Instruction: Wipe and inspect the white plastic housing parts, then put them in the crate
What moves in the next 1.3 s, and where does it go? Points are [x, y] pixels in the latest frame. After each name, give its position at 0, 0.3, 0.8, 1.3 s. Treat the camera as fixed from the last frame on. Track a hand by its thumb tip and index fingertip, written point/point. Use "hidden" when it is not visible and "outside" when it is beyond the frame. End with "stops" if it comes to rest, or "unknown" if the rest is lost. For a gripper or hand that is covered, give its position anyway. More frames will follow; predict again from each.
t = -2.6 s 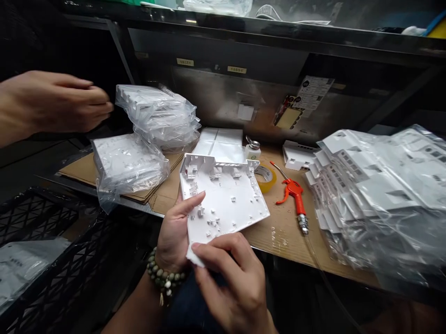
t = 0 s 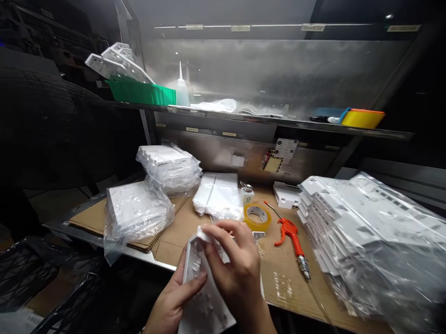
white plastic housing part: [208, 289] [212, 284] [216, 228] [198, 233]
small white wiping cloth: [203, 234] [212, 229] [239, 233] [270, 210]
left hand: [209, 269]/[194, 240] [216, 263]/[198, 233] [221, 249]/[223, 222] [203, 247]/[201, 222]
right hand: [215, 237]/[207, 228] [230, 230]/[224, 220] [250, 235]/[248, 226] [265, 210]/[265, 207]

